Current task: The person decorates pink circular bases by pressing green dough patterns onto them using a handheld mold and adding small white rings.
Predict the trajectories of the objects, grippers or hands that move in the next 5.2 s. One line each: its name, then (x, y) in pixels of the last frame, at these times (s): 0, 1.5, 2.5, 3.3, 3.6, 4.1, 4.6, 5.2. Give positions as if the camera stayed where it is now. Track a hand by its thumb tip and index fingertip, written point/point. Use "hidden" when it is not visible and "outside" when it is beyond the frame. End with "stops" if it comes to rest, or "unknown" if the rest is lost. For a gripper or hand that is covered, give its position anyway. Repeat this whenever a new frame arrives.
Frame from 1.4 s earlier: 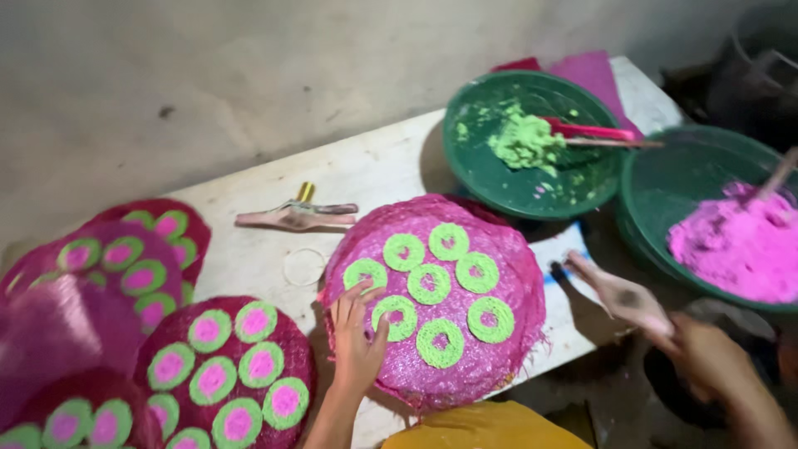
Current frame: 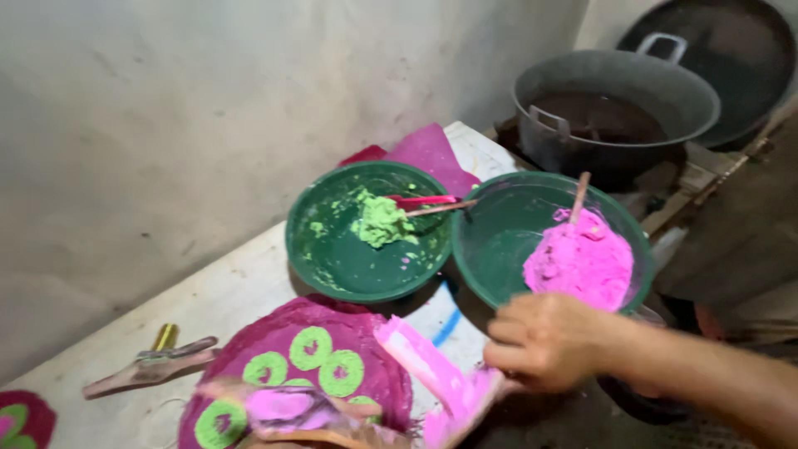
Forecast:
wooden press with brass nozzle for pink dough: (312, 418) (299, 356) (239, 428) (176, 428) (177, 401) (205, 399) (215, 448) (224, 446)
wooden spatula for pink dough: (580, 200) (318, 323) (269, 381) (263, 434) (263, 391) (273, 391) hidden hidden
left hand: (397, 441)/(412, 440) (331, 369)/(327, 350) (246, 403)/(230, 389) (198, 408)/(174, 407) (195, 389)/(147, 389) (178, 441)/(155, 414) outside/(236, 438) outside/(238, 444)
right hand: (497, 384)/(500, 362) (375, 313)/(346, 299) (305, 364)/(286, 354) (299, 438)/(276, 417) (303, 401)/(289, 384) (298, 387)/(281, 374) (260, 433)/(256, 426) (260, 438)/(243, 431)

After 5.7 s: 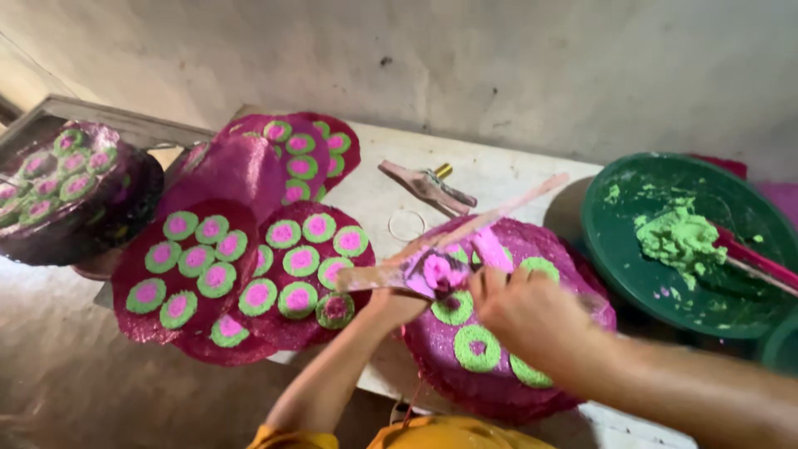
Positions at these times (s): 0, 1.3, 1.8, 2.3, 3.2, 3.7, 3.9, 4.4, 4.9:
wooden press with brass nozzle for pink dough: (439, 268) (560, 248) (561, 293) (599, 361) (473, 291) (480, 272) (472, 271) (477, 288) (518, 323)
left hand: (455, 268)/(446, 244) (542, 263)/(531, 201) (549, 341)/(549, 323) (576, 394)/(571, 361) (365, 236)/(401, 188) (390, 219)/(404, 204) (378, 214)/(397, 206) (394, 219)/(402, 207) (432, 244)/(451, 231)
right hand: (506, 298)/(501, 286) (594, 337)/(590, 315) unknown

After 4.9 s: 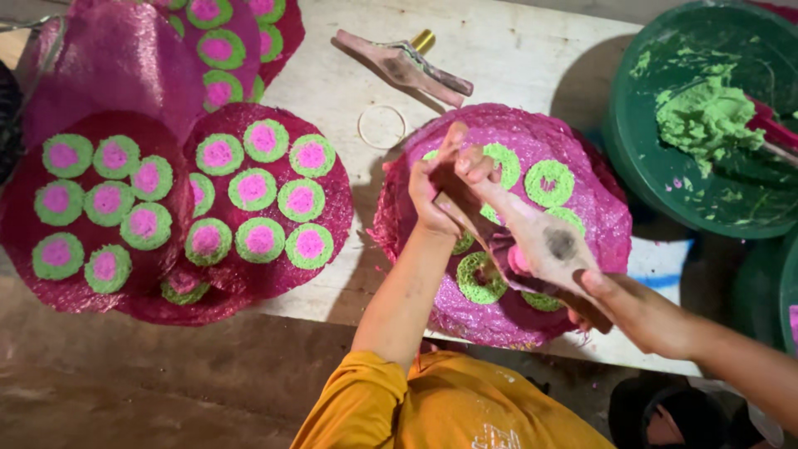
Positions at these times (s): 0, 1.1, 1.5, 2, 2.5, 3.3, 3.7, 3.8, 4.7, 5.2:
wooden press with brass nozzle for pink dough: (539, 249) (604, 244) (629, 273) (639, 276) (592, 255) (515, 252) (521, 249) (526, 245) (589, 255) (592, 247)
round pink mat with green dough rings: (501, 227) (501, 227) (494, 225) (485, 220) (499, 225) stops
left hand: (430, 162)/(454, 139) (475, 283)/(494, 248) (417, 283)/(383, 248) (382, 199)/(379, 159) (506, 261)/(498, 180) (420, 185)/(445, 180) (421, 168)/(458, 170) (417, 165)/(471, 177) (488, 155)/(528, 157) (495, 148)/(516, 170)
right hand: (589, 274)/(570, 308) (678, 292)/(574, 276) (637, 313)/(575, 321) (642, 318)/(591, 337) (662, 297)/(550, 304) (559, 269)/(550, 313) (568, 266)/(563, 297) (575, 266)/(566, 299) (628, 268)/(597, 306) (626, 266)/(614, 310)

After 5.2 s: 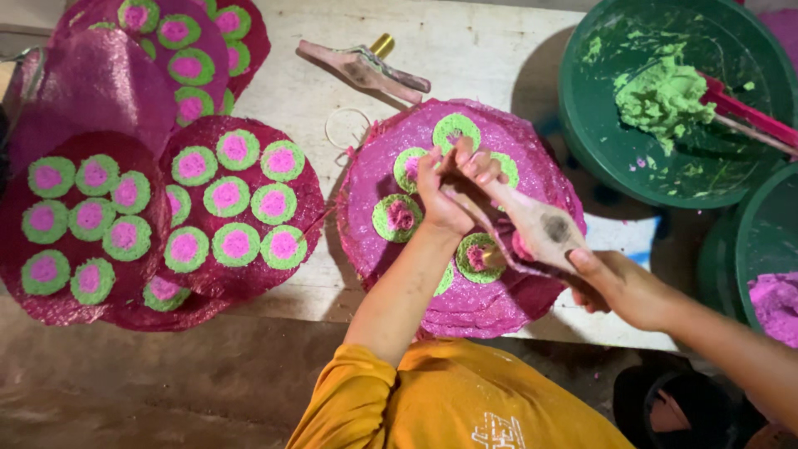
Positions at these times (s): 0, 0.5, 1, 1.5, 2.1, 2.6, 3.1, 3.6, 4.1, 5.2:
wooden press with brass nozzle for pink dough: (539, 233) (547, 224) (554, 201) (489, 173) (495, 168) (542, 166) (554, 197) (555, 191) (588, 188) (517, 150)
left hand: (434, 145)/(457, 164) (469, 220)/(474, 205) (458, 201)/(464, 157) (386, 104)/(408, 121) (404, 108)/(436, 127) (450, 201)/(461, 167) (462, 113)/(482, 138) (464, 100)/(491, 123) (504, 216)/(516, 199) (425, 80)/(441, 100)
right hand: (575, 250)/(574, 295) (592, 252)/(570, 290) (595, 230)/(564, 265) (523, 189)/(532, 225) (533, 185)/(533, 223) (580, 189)/(561, 225) (595, 213)/(597, 253) (595, 209)/(596, 247) (629, 212)/(609, 248) (551, 158)/(550, 179)

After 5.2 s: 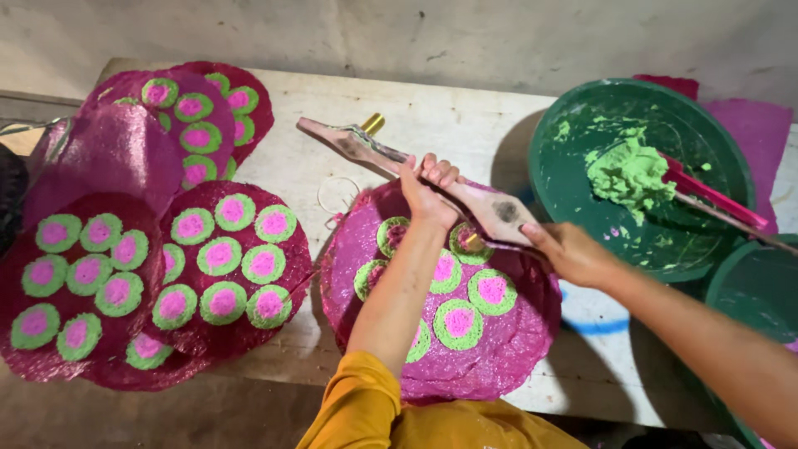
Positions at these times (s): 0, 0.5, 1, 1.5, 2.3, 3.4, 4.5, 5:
wooden press with brass nozzle for pink dough: (495, 217) (505, 208) (511, 184) (443, 173) (459, 165) (606, 343) hidden hidden
round pink mat with green dough rings: (439, 279) (439, 279) (439, 279) (439, 279) (439, 279) (435, 280) (402, 284) (303, 252)
left hand: (412, 153)/(425, 171) (442, 189)/(462, 199) (451, 194)/(457, 163) (378, 115)/(384, 136) (409, 166)/(410, 171) (335, 278)/(331, 260) (321, 290)/(325, 257) (219, 261)/(212, 225)
right hand: (525, 225)/(528, 244) (540, 220)/(538, 242) (545, 200)/(544, 232) (472, 185)/(481, 197) (487, 177)/(485, 192) (593, 376)/(631, 389) (506, 246)/(513, 250) (432, 184)/(439, 185)

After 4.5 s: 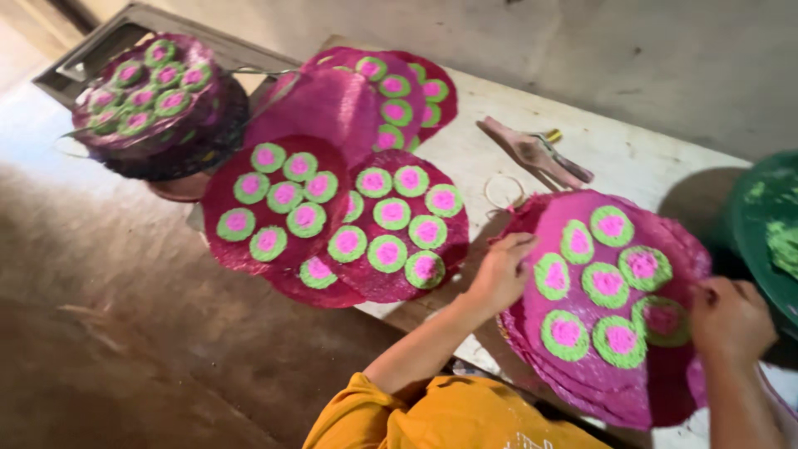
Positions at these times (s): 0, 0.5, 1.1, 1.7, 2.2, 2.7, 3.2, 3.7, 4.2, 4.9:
wooden press with brass nozzle for green dough: (536, 152) (536, 152) (536, 152) (536, 152) (536, 152) (536, 152) (536, 152) (527, 154) (590, 24) (624, 365)
round pink mat with green dough rings: (607, 287) (564, 225) (429, 195) (449, 190) (466, 193) stops
round pink mat with faded yellow print: hidden (603, 274) (603, 274) (603, 274) (619, 298) (610, 303) (731, 273) (643, 308) (669, 320) (669, 320)
left hand: (522, 267)/(538, 239) (465, 211)/(476, 178) (358, 202)/(361, 179) (430, 271)/(429, 253) (528, 295)/(516, 266) (516, 303)/(487, 274) (534, 199)/(533, 172) (557, 164)/(569, 149) (641, 69)/(637, 22) (702, 444)/(709, 406)
right hand: (701, 291)/(709, 297) (661, 205)/(667, 208) (486, 155)/(488, 149) (737, 317)/(754, 312) (705, 373)/(716, 360) (681, 358)/(717, 352) outside (627, 393)/(603, 358) (669, 333)/(692, 295) outside

